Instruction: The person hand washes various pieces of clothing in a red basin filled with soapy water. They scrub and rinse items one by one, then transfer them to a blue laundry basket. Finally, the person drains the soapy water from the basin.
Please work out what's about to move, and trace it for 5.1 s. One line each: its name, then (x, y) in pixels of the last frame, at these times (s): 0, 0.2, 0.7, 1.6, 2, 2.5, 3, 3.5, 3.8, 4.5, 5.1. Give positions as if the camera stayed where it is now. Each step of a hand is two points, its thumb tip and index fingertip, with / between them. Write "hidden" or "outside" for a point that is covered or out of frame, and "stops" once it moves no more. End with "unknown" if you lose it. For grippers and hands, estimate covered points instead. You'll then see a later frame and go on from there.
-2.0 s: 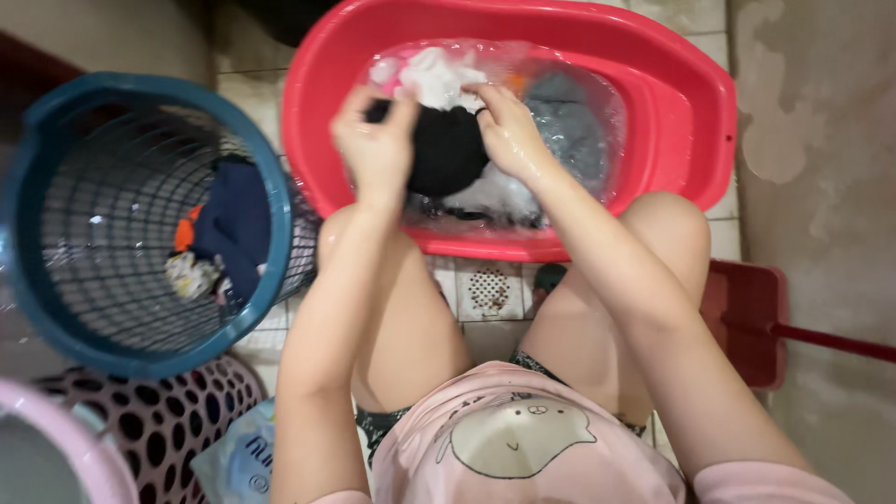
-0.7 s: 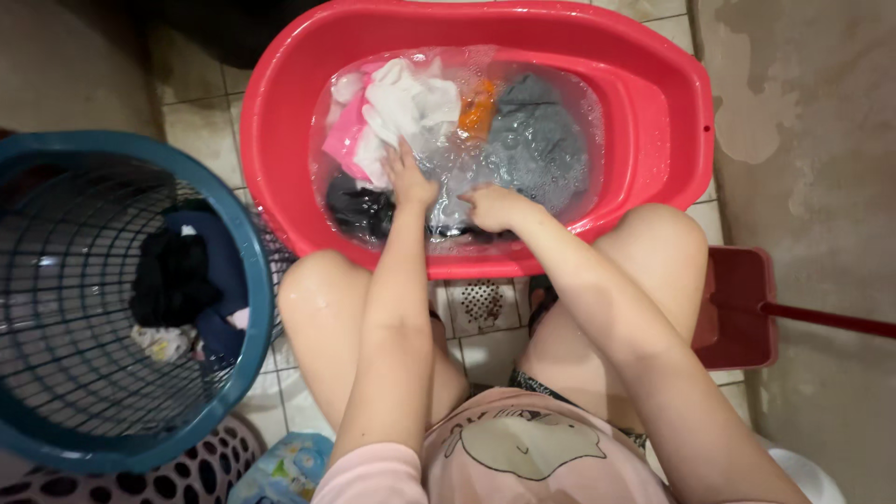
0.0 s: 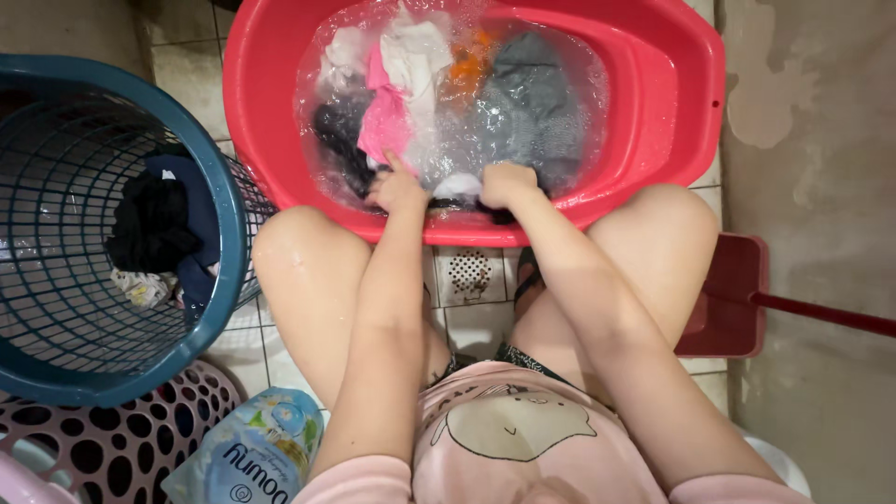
long black garment: (340, 137) (340, 137) (398, 130) (391, 128) stops
white and black garment: (459, 193) (475, 148) (543, 125) (507, 93) (540, 141) (488, 124) (496, 149) (511, 116) (511, 115) (368, 109) (174, 206)
left hand: (430, 181)/(381, 141) (443, 156)/(415, 135) (372, 41)/(353, 24) (440, 94)/(483, 84) (536, 129)/(531, 140) (447, 122)/(435, 117) (470, 118)/(474, 125) (538, 112)/(521, 112) (516, 110)/(510, 101) (322, 93)/(380, 57) (117, 218)/(122, 185)
right hand: (486, 192)/(492, 182) (481, 132)/(488, 120) (533, 108)/(544, 98) (552, 67)/(546, 69) (525, 106)/(497, 108) (515, 124)/(527, 120) (504, 132)/(505, 136) (524, 79)/(512, 90) (522, 85)/(516, 103) (358, 95)/(361, 48) (271, 210)/(225, 170)

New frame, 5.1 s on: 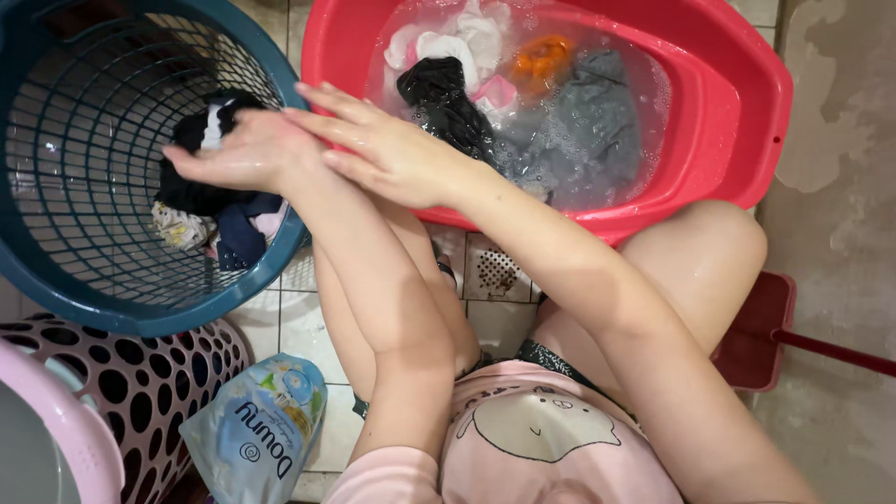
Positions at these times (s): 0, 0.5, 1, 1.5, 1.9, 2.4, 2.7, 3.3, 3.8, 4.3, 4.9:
yellow patterned garment with black trim: hidden hidden (619, 90) (594, 101) (553, 155) (551, 158) (554, 128) (525, 147) (540, 159) (577, 100) (520, 161)
left hand: (164, 148)/(167, 119) (508, 67)/(504, 55) (543, 132)/(543, 107) (486, 73)/(475, 42) (538, 135)/(532, 132) (517, 132)/(528, 112) (506, 113)/(511, 103) (495, 171)/(507, 134) (505, 162)/(515, 148) (498, 137)/(523, 74) (491, 158)/(494, 141)
right hand: (330, 161)/(292, 112) (521, 189)/(526, 179) (692, 59)/(689, 59) (733, 77)/(742, 71) (604, 112)/(609, 113) (592, 147)/(594, 147) (606, 136)/(595, 120) (532, 179)/(529, 161) (565, 149)/(567, 139) (617, 146)/(633, 111) (529, 179)/(539, 147)

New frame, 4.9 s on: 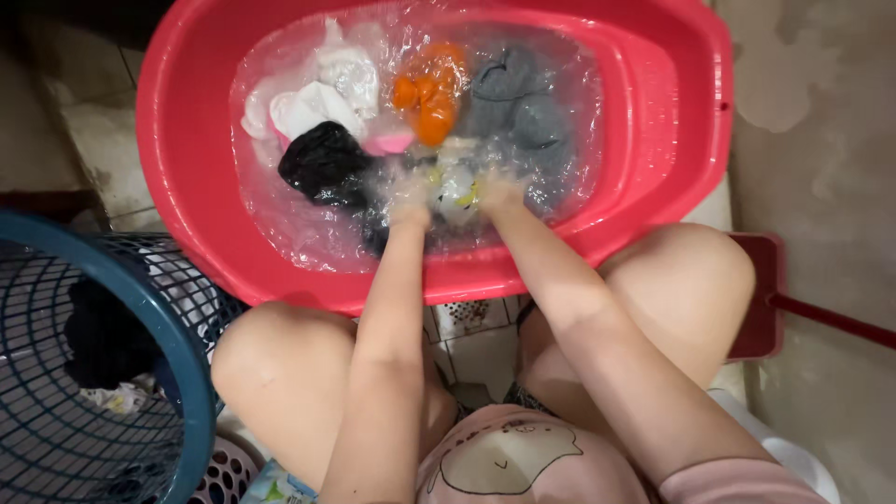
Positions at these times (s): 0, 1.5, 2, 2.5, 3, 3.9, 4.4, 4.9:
yellow patterned garment with black trim: (455, 185) (478, 159) (486, 169) (464, 161) (507, 177) (480, 166) (460, 143) (445, 160)
left hand: (424, 191)/(423, 171) (469, 182)/(465, 161) (543, 207)/(523, 209) (413, 139)/(397, 152) (534, 218)/(528, 203) (463, 201)/(456, 175) (421, 132)/(424, 109) (460, 164)/(443, 135)
right hand: (470, 202)/(471, 164) (510, 170)/(470, 171) (475, 147)/(493, 139) (503, 155)/(507, 144) (514, 159)/(489, 145) (499, 150)/(527, 136) (490, 133)/(472, 124) (428, 231)/(432, 121)

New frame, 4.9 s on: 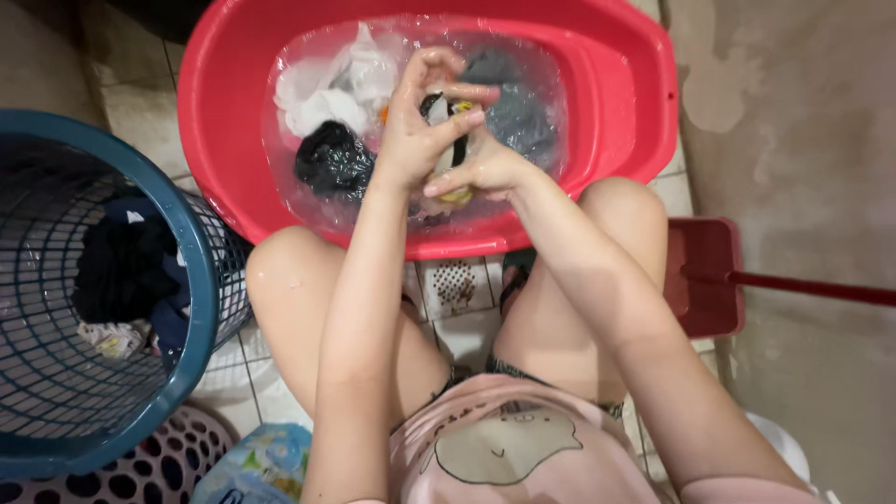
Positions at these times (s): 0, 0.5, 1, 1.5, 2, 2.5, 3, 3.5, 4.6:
yellow patterned garment with black trim: (452, 140) (441, 167) (327, 99) (62, 287) stops
orange underwear: (385, 113) (385, 113) (385, 113) (385, 113) (385, 113) (445, 105) (442, 82) (436, 131) (445, 143)
left hand: (468, 113)/(456, 87) (423, 88)/(433, 123) (223, 123)/(263, 78) (304, 88)/(293, 68) (477, 196)/(466, 177) (446, 90)/(438, 49) (392, 85)/(357, 33) (404, 124)/(385, 64) (412, 151)/(401, 117)
right hand: (436, 187)/(443, 99) (420, 191)/(426, 162) (393, 160)/(369, 54) (370, 185)/(349, 153) (476, 166)/(468, 156) (476, 106)/(457, 92) (511, 69)/(500, 66) (493, 150)/(489, 145) (492, 168)/(482, 122)

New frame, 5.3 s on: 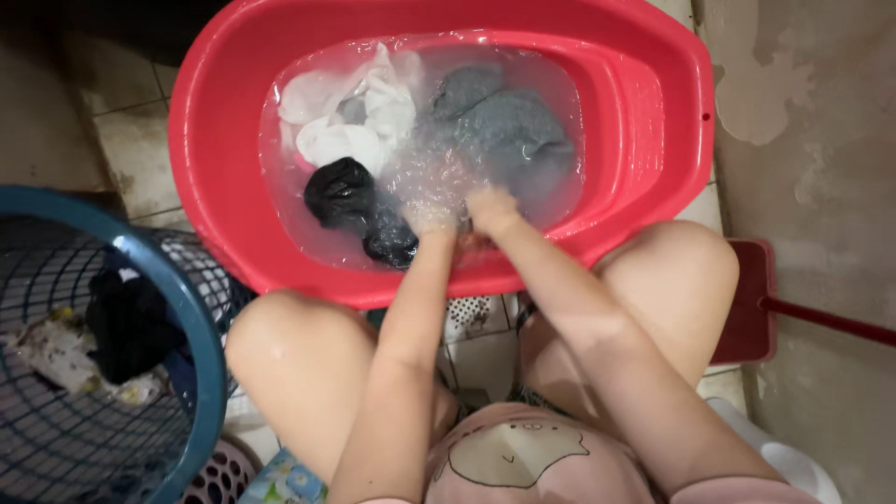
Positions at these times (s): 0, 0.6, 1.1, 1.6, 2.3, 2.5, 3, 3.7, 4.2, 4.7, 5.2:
orange underwear: (462, 210) (469, 101) (446, 161) (443, 191) (447, 205) (453, 192) (445, 135) (382, 108) (488, 128) (474, 115) (470, 219)
left hand: (459, 203)/(451, 176) (349, 79)/(299, 66) (356, 92)/(311, 39) (427, 214)/(421, 174) (446, 222)/(441, 176) (419, 220)/(405, 174) (431, 120)/(394, 58) (281, 103)/(285, 63) (541, 152)/(500, 146) (481, 111)/(477, 114) (459, 211)/(445, 200)

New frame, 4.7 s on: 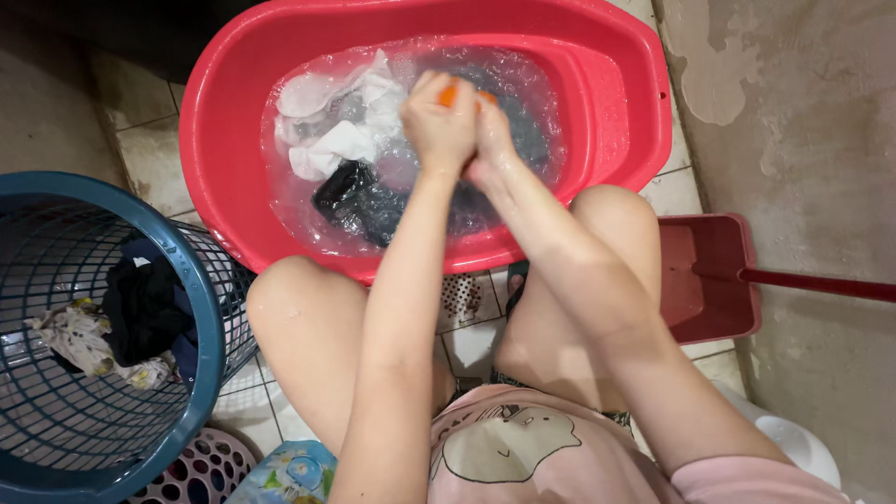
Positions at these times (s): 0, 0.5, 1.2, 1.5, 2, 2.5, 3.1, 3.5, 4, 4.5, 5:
orange underwear: (459, 98) (466, 208) (493, 113) (462, 110) (391, 140) (113, 334) stops
white and pink garment: (335, 148) (335, 148) (335, 148) (335, 148) (335, 148) (335, 148) (351, 157) (422, 128) (409, 150) (437, 146) (415, 149)
left hand: (460, 88)/(457, 92) (453, 198)/(439, 189) (535, 124)/(510, 133) (473, 102)/(462, 113) (350, 104)/(356, 108) (139, 193)/(89, 194) (415, 175)/(405, 165) (409, 140)/(414, 111) (308, 110)/(295, 102) (450, 190)/(446, 176) (349, 114)/(328, 91)
right hand: (471, 88)/(454, 96) (483, 179)/(467, 177) (498, 101)/(480, 104) (474, 100)/(457, 104) (402, 122)/(385, 112) (268, 285)/(236, 255) (460, 197)/(464, 190) (433, 136)/(435, 129) (520, 107)/(523, 97) (484, 179)/(477, 161) (463, 129)/(482, 107)

